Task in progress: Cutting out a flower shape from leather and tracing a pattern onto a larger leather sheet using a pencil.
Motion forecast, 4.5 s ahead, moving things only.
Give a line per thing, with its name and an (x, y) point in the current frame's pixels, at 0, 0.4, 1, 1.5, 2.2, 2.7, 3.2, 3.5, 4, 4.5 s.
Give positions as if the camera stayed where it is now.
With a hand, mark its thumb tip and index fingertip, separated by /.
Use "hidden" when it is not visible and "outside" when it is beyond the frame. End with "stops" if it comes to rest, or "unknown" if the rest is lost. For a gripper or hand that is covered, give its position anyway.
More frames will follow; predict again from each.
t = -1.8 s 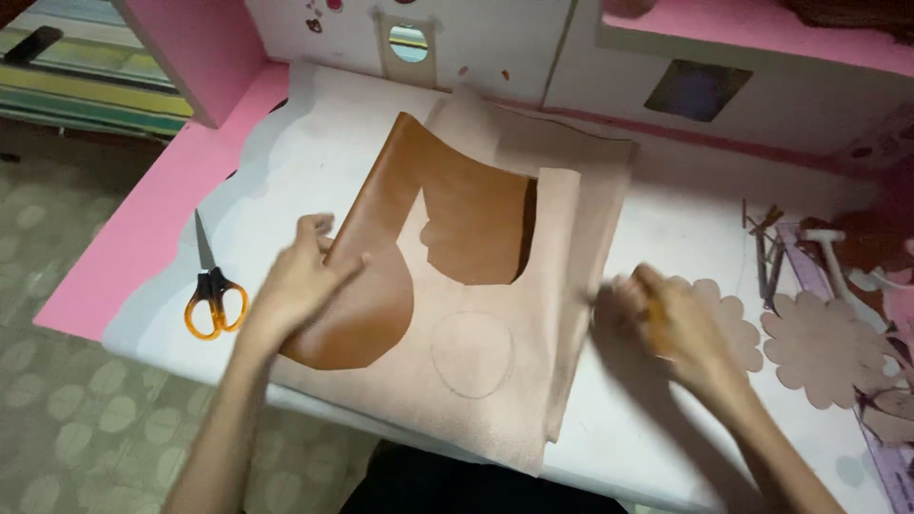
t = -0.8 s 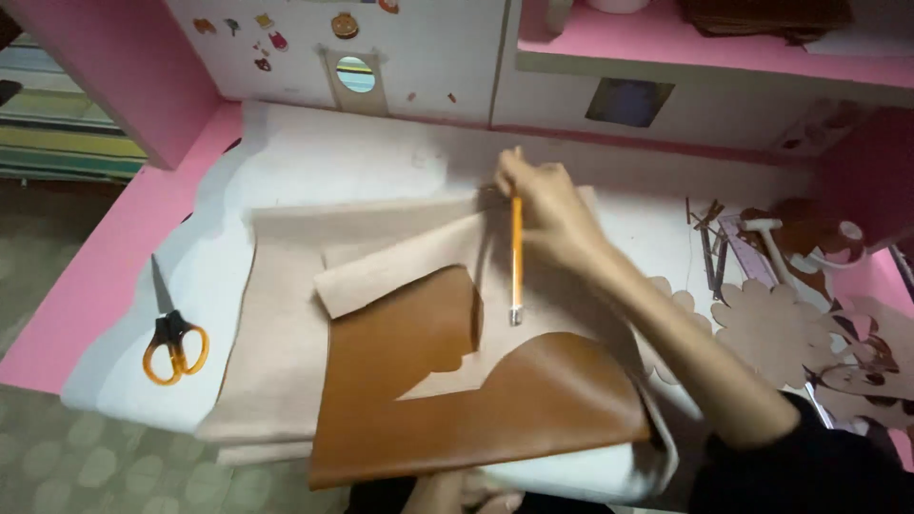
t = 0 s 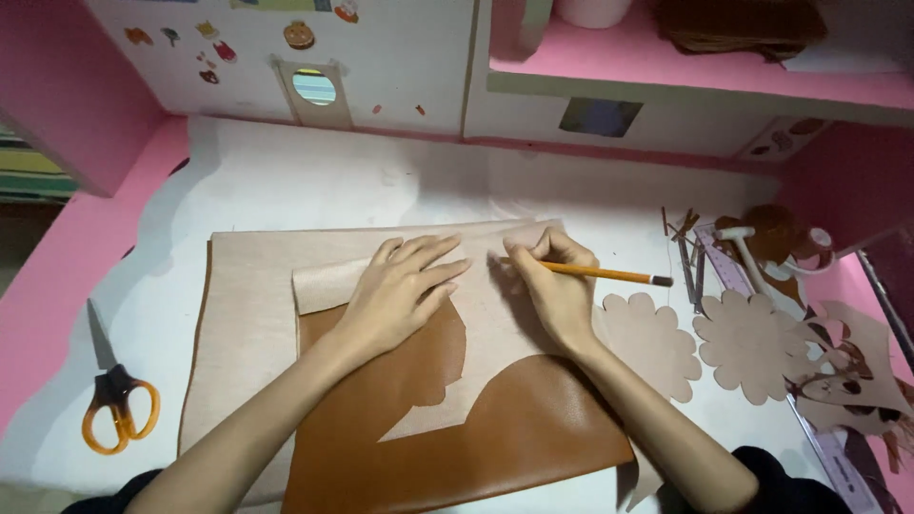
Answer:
orange pencil: (586, 270) (579, 270) (565, 269) (563, 263) (562, 259) (559, 254) (559, 256) (559, 257) (556, 253) (630, 222)
right hand: (507, 246)/(525, 269) (505, 248)/(518, 278) (489, 265)/(503, 286) (486, 273)/(504, 291) (484, 275)/(504, 289) (502, 289)/(519, 296) (498, 291)/(519, 298) (483, 284)/(507, 294) (501, 296)/(529, 301) (604, 193)/(610, 217)

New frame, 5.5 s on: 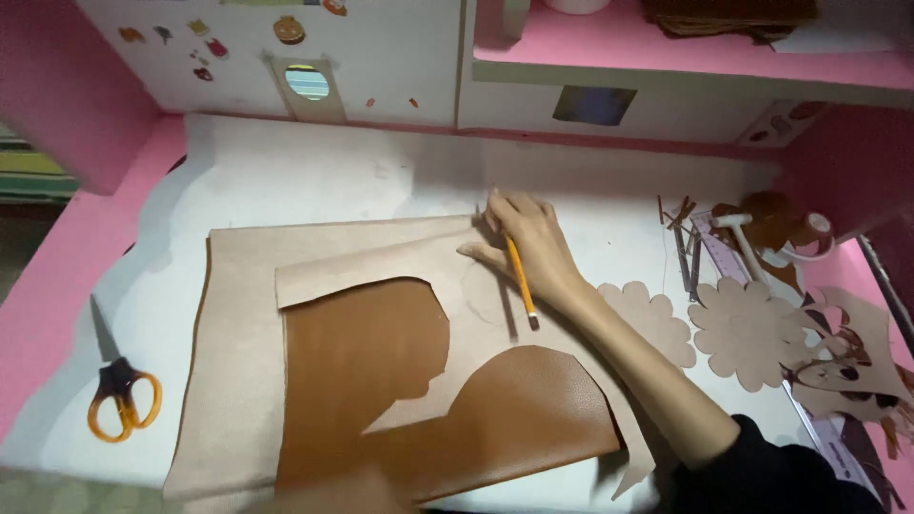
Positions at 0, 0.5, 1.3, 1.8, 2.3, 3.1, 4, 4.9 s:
large folded brown leather sheet with beige backing: (417, 338) (406, 340) (348, 280) (384, 312) (381, 324) stops
orange pencil: (517, 268) (563, 293) (699, 366) (535, 300) (483, 349) (490, 346) (485, 344) (600, 172)
left hand: outside outside/(378, 499) (202, 282)/(161, 238) (329, 370)/(258, 263) (402, 439)/(389, 396) (399, 439)/(386, 396) (398, 439)/(387, 397) outside
right hand: (459, 248)/(502, 232) (440, 241)/(468, 210) (530, 288)/(608, 319) (467, 283)/(446, 309) (413, 349)/(452, 379) (426, 352)/(459, 379) (430, 367)/(463, 377) (568, 142)/(572, 164)

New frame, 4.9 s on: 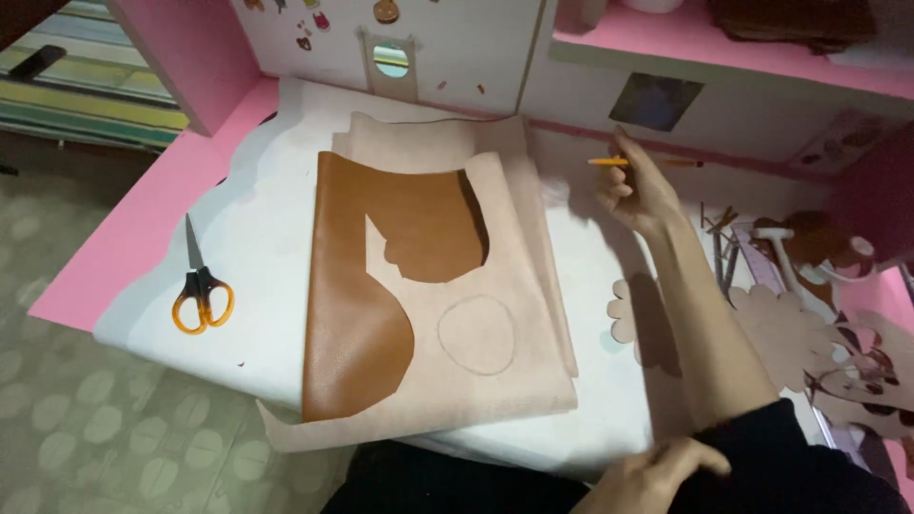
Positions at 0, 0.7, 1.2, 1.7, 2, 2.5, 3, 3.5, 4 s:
orange pencil: (643, 163) (657, 281) (506, 283) (507, 293) stops
left hand: outside/(728, 474) (483, 386)/(515, 358) (443, 385)/(421, 327) (418, 367)/(423, 323) stops
right hand: (617, 132)/(618, 154) (599, 257)/(618, 258) (436, 305)/(492, 317) (436, 307)/(488, 325) (442, 316)/(491, 322) (443, 318)/(493, 321) (450, 322)/(494, 321) (437, 302)/(486, 317) (432, 304)/(484, 323)

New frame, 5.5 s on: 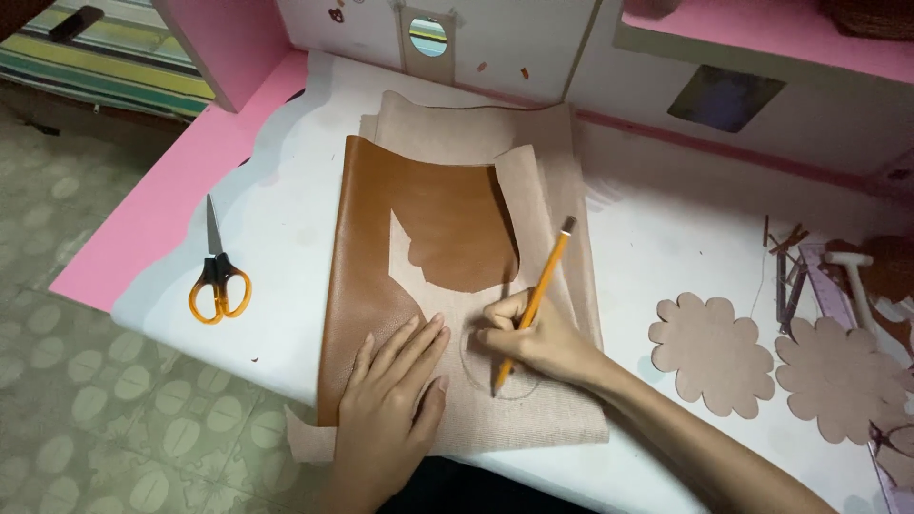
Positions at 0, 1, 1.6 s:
orange pencil: (534, 304) (668, 255) (861, 319)
right hand: (474, 334)/(524, 339) (654, 257)/(681, 296) (858, 324)/outside

